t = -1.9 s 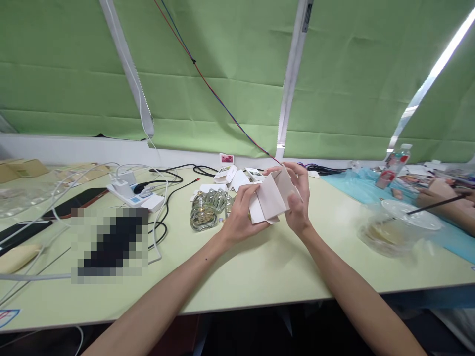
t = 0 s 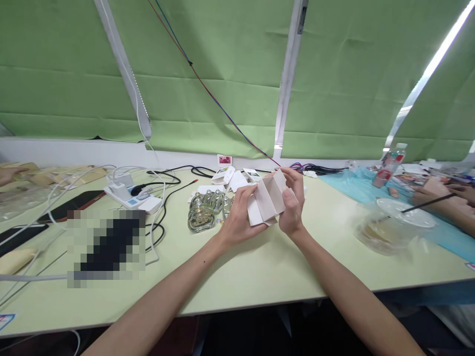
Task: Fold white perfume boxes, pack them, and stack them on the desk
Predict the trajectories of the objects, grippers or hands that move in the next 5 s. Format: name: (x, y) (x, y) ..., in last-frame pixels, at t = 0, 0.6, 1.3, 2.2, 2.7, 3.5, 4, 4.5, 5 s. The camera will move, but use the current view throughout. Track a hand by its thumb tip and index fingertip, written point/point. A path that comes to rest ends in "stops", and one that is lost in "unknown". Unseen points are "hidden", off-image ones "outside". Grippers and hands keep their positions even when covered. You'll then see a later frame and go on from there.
right hand: (284, 191)/(280, 171) (281, 191)/(278, 172) (279, 192)/(275, 172) (277, 193)/(273, 171) (276, 193)/(271, 172) (275, 193)/(269, 171) (273, 193)/(269, 171) (271, 193)/(268, 172) (269, 194)/(267, 172)

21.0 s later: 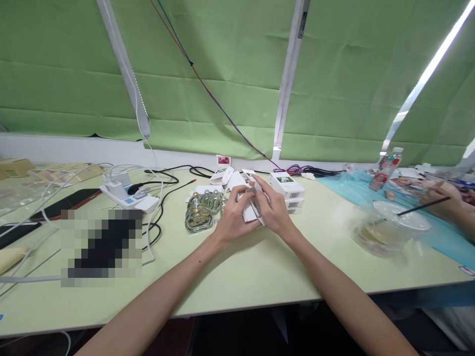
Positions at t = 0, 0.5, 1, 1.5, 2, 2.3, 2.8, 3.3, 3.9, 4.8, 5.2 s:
left hand: (259, 216)/(258, 197) (259, 215)/(258, 197) (258, 216)/(258, 196) (257, 214)/(256, 197) (255, 212)/(254, 197) (255, 211)/(252, 199) (256, 211)/(251, 201) (256, 211)/(252, 202) (258, 211)/(254, 203) stops
right hand: (260, 191)/(252, 174) (260, 191)/(251, 177) (261, 190)/(252, 179) (260, 190)/(250, 179) (259, 190)/(249, 179) (258, 190)/(248, 178) (258, 190)/(252, 176) (258, 189)/(253, 176) (260, 189)/(255, 180) (253, 196)/(254, 180) (256, 187)/(252, 185)

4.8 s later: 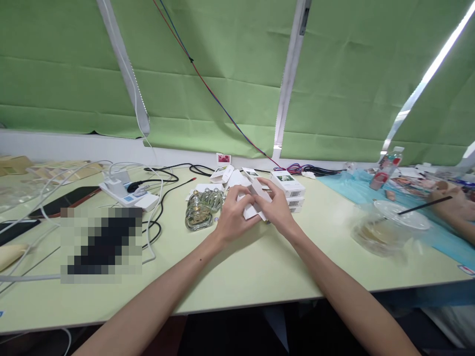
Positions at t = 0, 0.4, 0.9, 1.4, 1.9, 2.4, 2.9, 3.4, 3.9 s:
white cardboard perfume box: (254, 199) (253, 199) (254, 199) (254, 200) (252, 201) (253, 201) (251, 200) (243, 196) (236, 196)
left hand: (260, 210)/(256, 206) (259, 209)/(254, 205) (257, 209)/(253, 205) (260, 209)/(253, 203) (261, 209)/(252, 203) (261, 210)/(252, 204) (261, 207)/(250, 202) (252, 194)/(242, 197) (242, 187)/(233, 193)
right hand: (253, 195)/(254, 179) (257, 186)/(252, 183) (258, 184)/(255, 188) (259, 186)/(257, 188) (256, 187)/(257, 189) (254, 188)/(257, 187) (257, 185)/(257, 185) (257, 183)/(255, 181) (243, 196)/(247, 182)

